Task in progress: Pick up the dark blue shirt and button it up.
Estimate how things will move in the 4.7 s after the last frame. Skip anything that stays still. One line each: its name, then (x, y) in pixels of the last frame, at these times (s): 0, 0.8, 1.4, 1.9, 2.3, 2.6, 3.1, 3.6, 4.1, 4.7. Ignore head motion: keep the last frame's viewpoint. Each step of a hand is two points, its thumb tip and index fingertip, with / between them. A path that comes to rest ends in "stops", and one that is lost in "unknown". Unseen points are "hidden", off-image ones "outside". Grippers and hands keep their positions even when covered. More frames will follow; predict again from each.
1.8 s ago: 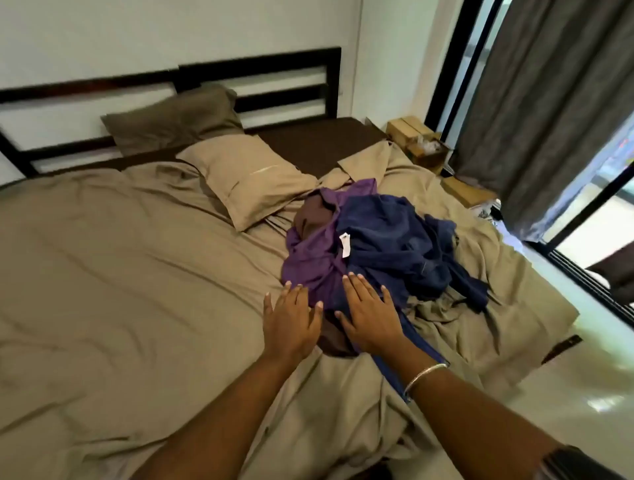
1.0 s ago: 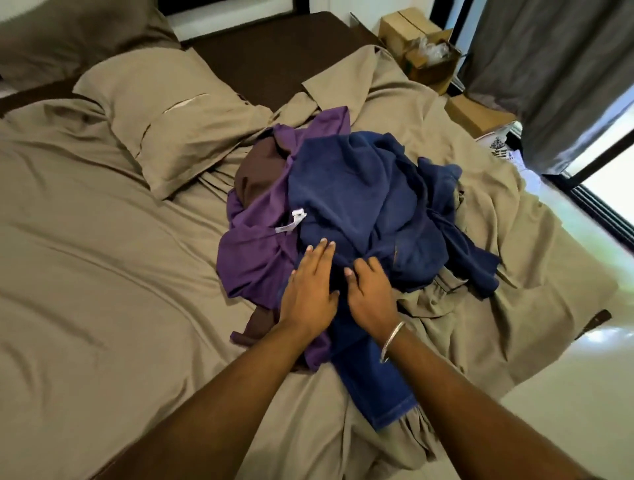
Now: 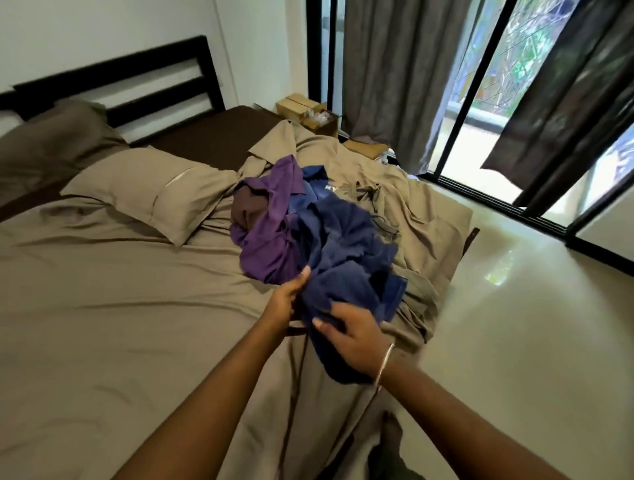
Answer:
dark blue shirt: (347, 272) (337, 341) (391, 357) (373, 393) (403, 403) (413, 375) (454, 347) (551, 267) (569, 284) (453, 266)
left hand: (314, 271)/(327, 289) (307, 348)/(329, 326) (355, 315)/(360, 320) (383, 270)/(391, 301) (367, 366)/(369, 345) (369, 313)/(370, 295) (423, 278)/(421, 259) (576, 155)/(612, 158) (524, 189)/(612, 147) (436, 208)/(439, 197)
right hand: (316, 317)/(311, 313) (350, 341)/(361, 331) (443, 311)/(452, 301) (384, 348)/(385, 318) (490, 298)/(466, 297) (511, 293)/(475, 263) (552, 270)/(535, 266) outside outside (513, 240)/(520, 227)

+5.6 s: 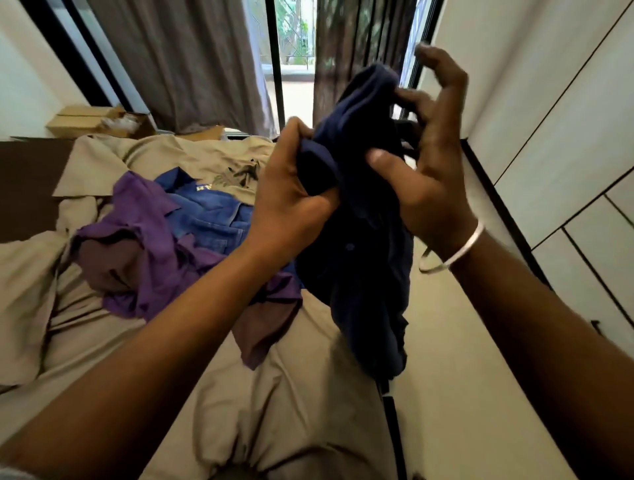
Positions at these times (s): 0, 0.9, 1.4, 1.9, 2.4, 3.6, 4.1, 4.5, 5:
dark blue shirt: (359, 233) (277, 448) (293, 382) (287, 413) (294, 441) outside outside outside outside
left hand: (342, 183)/(318, 157) (249, 301)/(215, 286) (273, 411)/(266, 392) (272, 446)/(272, 452) outside/(313, 463) outside outside outside outside
right hand: (371, 156)/(399, 83) (264, 450)/(259, 428) (292, 426)/(312, 399) (316, 449)/(320, 436) outside/(343, 475) outside outside/(349, 471) outside outside

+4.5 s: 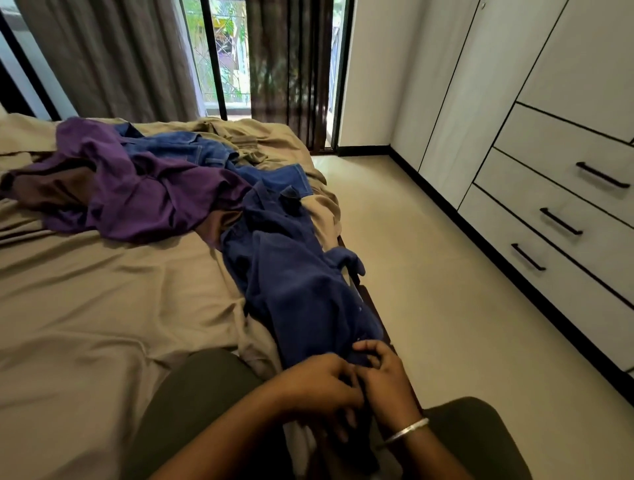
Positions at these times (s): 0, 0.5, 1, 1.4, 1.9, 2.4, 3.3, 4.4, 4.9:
dark blue shirt: (302, 292) (312, 294) (317, 304) (314, 297) (298, 304) (297, 289) (301, 284) (320, 302) (319, 306)
left hand: (361, 399)/(364, 401) (319, 335)/(322, 304) (266, 319)/(257, 311) (313, 329)/(309, 308) (249, 313)/(237, 310) (284, 327)/(267, 305) (258, 296)/(242, 289) (290, 348)/(302, 271) (311, 349)/(303, 269)
right hand: (349, 370)/(352, 352) (379, 322)/(381, 320) (376, 321)/(377, 330) (392, 370)/(402, 354) (318, 341)/(324, 320) (412, 282)/(410, 288) (280, 297)/(300, 310) (383, 332)/(374, 321) (337, 338)/(348, 335)

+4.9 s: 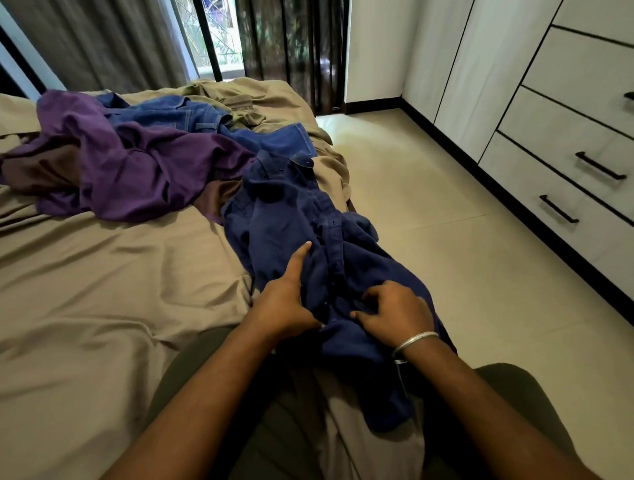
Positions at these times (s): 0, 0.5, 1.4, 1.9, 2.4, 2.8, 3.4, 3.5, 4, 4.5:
dark blue shirt: (329, 277) (327, 273) (324, 271) (324, 260) (340, 285) (338, 270) (338, 265) (335, 260) (333, 260) (333, 271)
left hand: (323, 323)/(309, 238) (287, 247)/(293, 245) (276, 246)/(246, 231) (360, 270)/(347, 301) (356, 234)/(354, 256) (300, 194)/(314, 205) (401, 234)/(385, 252) (419, 246)/(406, 271) (386, 240)/(386, 239) (368, 346)/(352, 320)
right hand: (350, 309)/(363, 305) (369, 288)/(375, 290) (357, 326)/(362, 340) (385, 302)/(384, 295) (392, 300)/(393, 291) (414, 309)/(420, 299) (428, 277)/(424, 275) (424, 275)/(418, 271) (414, 295)/(410, 288) (384, 316)/(382, 308)

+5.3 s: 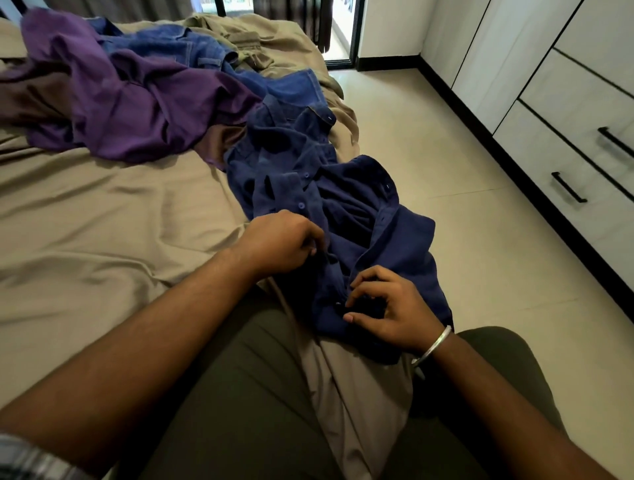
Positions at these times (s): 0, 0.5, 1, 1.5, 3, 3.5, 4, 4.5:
dark blue shirt: (335, 228) (336, 223) (337, 218) (338, 210) (339, 223) (332, 212) stops
left hand: (315, 241)/(328, 241) (299, 184)/(303, 185) (313, 193)/(313, 184) (379, 242)/(363, 263) (364, 292)/(347, 272) (342, 257)/(337, 247) (358, 254)/(353, 249) (360, 258)/(361, 254)
right hand: (344, 316)/(347, 305) (348, 274)/(353, 267) (378, 299)/(376, 291) (391, 297)/(381, 283) (398, 277)/(389, 274) (396, 292)/(384, 291) (373, 261)/(365, 258) (366, 254)/(359, 247)

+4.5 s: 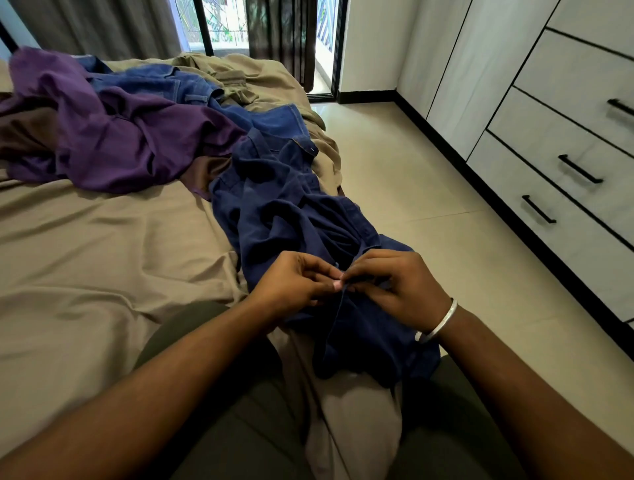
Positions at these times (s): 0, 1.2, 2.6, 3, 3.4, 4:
left hand: (343, 285)/(344, 281) (345, 295)/(348, 305) (353, 306)/(357, 291) (339, 300)/(350, 302) (343, 290)/(343, 300) (346, 288)/(344, 302)
right hand: (348, 281)/(342, 274) (357, 303)/(358, 286) (358, 305)/(363, 275) (348, 307)/(348, 287) (354, 295)/(348, 283) (351, 294)/(344, 288)

